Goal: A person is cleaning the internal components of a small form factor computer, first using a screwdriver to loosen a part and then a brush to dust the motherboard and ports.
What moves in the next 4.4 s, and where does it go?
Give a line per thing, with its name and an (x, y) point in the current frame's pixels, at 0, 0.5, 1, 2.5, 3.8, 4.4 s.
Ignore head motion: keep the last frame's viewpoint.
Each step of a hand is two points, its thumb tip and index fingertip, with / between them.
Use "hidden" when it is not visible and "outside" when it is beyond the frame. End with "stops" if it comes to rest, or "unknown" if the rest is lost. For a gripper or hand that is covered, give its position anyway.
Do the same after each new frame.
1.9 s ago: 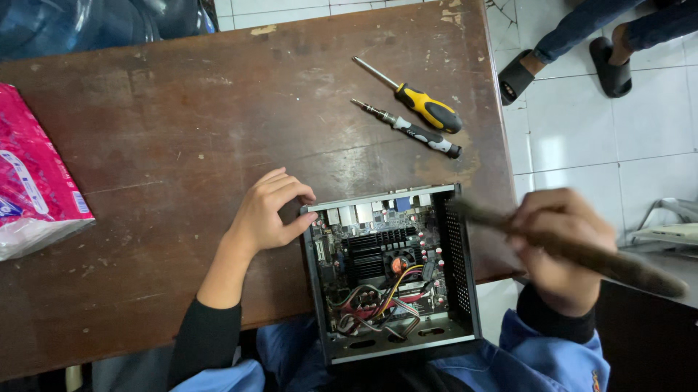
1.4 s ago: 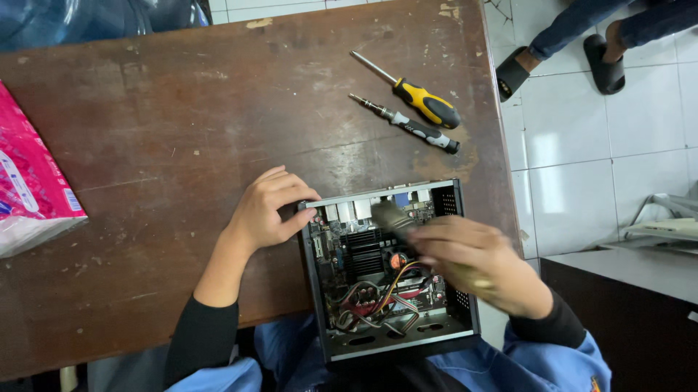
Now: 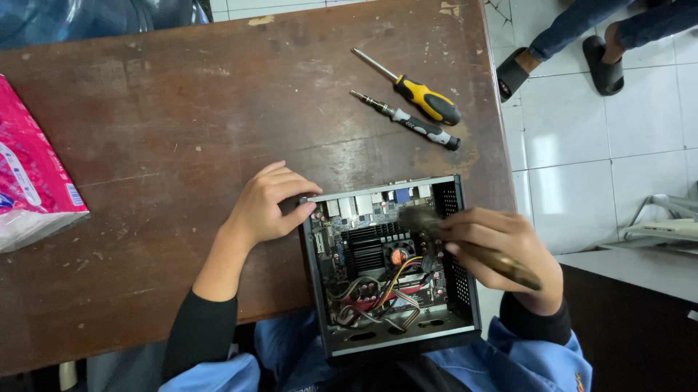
wooden-handled paintbrush: (471, 248) (457, 264) (514, 267) (531, 280) (451, 199) (541, 256)
left hand: (316, 204)/(318, 194) (317, 205)/(317, 195) (347, 202)/(344, 192) (363, 188)/(351, 189) (360, 218)/(344, 201) (347, 285)/(334, 271)
right hand: (449, 242)/(446, 245) (431, 264)/(422, 261) (480, 263)/(474, 262) (499, 282)/(478, 265) (423, 199)/(418, 184) (507, 260)/(500, 250)

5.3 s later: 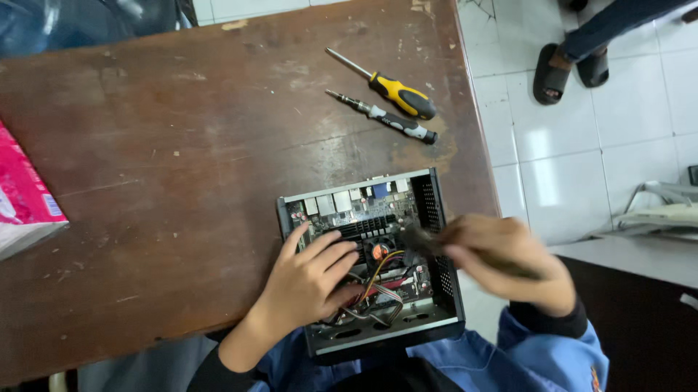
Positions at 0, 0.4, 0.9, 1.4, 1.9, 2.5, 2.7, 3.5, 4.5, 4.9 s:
wooden-handled paintbrush: (474, 255) (476, 235) (453, 231) (449, 227) (468, 295) (502, 326) (464, 315) (458, 308) (455, 298) (478, 313)
left hand: (365, 288)/(357, 256) (367, 284)/(360, 255) (361, 284)/(358, 255) (361, 283)/(359, 255) (360, 278)/(360, 250) (360, 278)/(359, 250) (360, 277)/(359, 252) (359, 278)/(360, 251) (361, 276)/(360, 252) (359, 272)/(357, 258)
right hand: (450, 251)/(449, 261) (454, 220)/(441, 213) (428, 231)/(428, 228) (421, 219)/(420, 211) (444, 304)/(434, 276) (468, 322)/(448, 309) (454, 323)/(439, 304) (444, 330)/(425, 316) (439, 321)/(422, 304) (451, 331)/(427, 306)

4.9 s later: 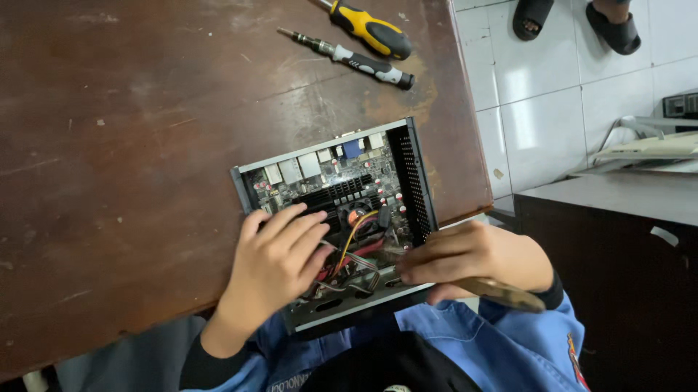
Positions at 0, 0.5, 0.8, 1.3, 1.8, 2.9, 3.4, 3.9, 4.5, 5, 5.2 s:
wooden-handled paintbrush: (460, 281) (464, 302) (474, 312) (463, 262) (460, 279) (400, 300) (430, 278) (433, 299) (460, 301) (419, 299) (465, 293)
bundle of multicolored computer cables: (339, 262) (344, 256) (350, 259) (352, 278) (360, 309) (359, 318) stops
left hand: (329, 243)/(326, 228) (348, 269)/(360, 253) (356, 275)/(359, 271) (365, 316)/(353, 296) (363, 315)/(346, 325) (361, 341)/(348, 329) stops
right hand: (431, 303)/(404, 278) (441, 328)/(416, 298) (441, 328)/(420, 307) (438, 275)/(424, 260) (432, 289)/(412, 275) (389, 324)/(369, 299) (418, 282)/(414, 281) (406, 309)/(395, 297) (434, 300)/(423, 291) (393, 313)/(383, 304) (429, 305)/(417, 285)

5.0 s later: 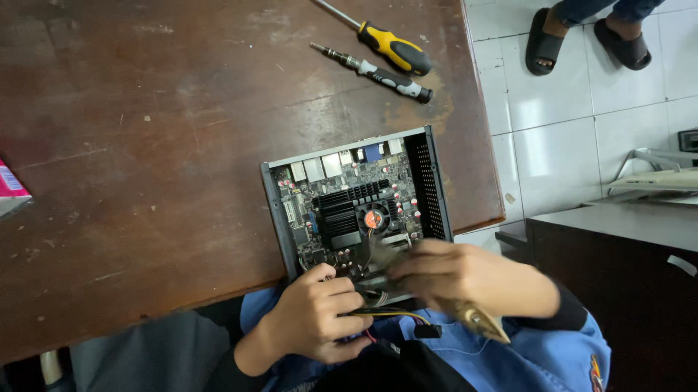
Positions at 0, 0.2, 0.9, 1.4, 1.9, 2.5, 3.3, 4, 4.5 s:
wooden-handled paintbrush: (436, 292) (481, 282) (425, 229) (426, 220) (378, 210) (401, 201) (359, 215) (327, 233) (320, 235)
right hand: (410, 303)/(400, 296) (447, 292)/(435, 275) (399, 240)/(387, 225) (395, 224)/(398, 223) (357, 216)/(345, 207) (372, 210)/(376, 218) (332, 227)/(324, 220) (329, 234)/(331, 249) (300, 251)/(297, 254)

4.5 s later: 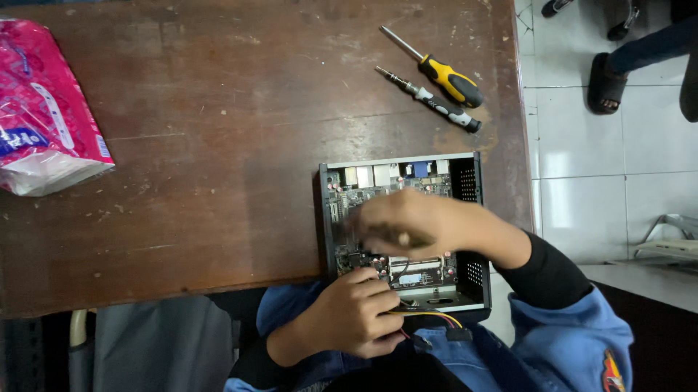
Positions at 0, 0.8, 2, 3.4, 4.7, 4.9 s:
wooden-handled paintbrush: (382, 232) (395, 222) (522, 68) (462, 156) (454, 166) (478, 170)
open black mini computer case: (405, 237) (405, 237) (400, 189) (380, 194) stops
bundle of multicolored computer cables: (404, 316) (402, 314) (383, 209) (355, 195) stops
left hand: (409, 333)/(387, 322) (407, 334)/(386, 321) (385, 218)/(380, 217) (357, 162)/(366, 179) (354, 167)/(366, 178) (351, 168)/(366, 176)
right hand: (362, 243)/(358, 246) (374, 244)/(379, 235) (487, 84)/(488, 62) (438, 162)/(440, 162) (454, 167)/(445, 170) (466, 182)/(453, 187)

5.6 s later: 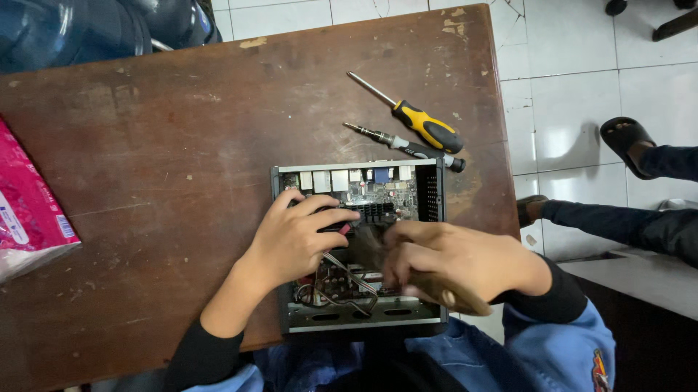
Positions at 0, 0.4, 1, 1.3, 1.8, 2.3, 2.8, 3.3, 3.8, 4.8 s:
wooden-handled paintbrush: (420, 274) (433, 265) (438, 266) (436, 258) (439, 253) (447, 272) (429, 258) (469, 256) (434, 230) (421, 259)
right hand: (402, 291)/(407, 287) (415, 278)/(426, 273) (423, 280)/(420, 280) (424, 269)/(424, 272) (412, 265)/(410, 256) (426, 297)/(423, 287) (416, 276)/(411, 268) (436, 276)/(440, 265) (418, 242)/(418, 220) (409, 270)/(412, 268)

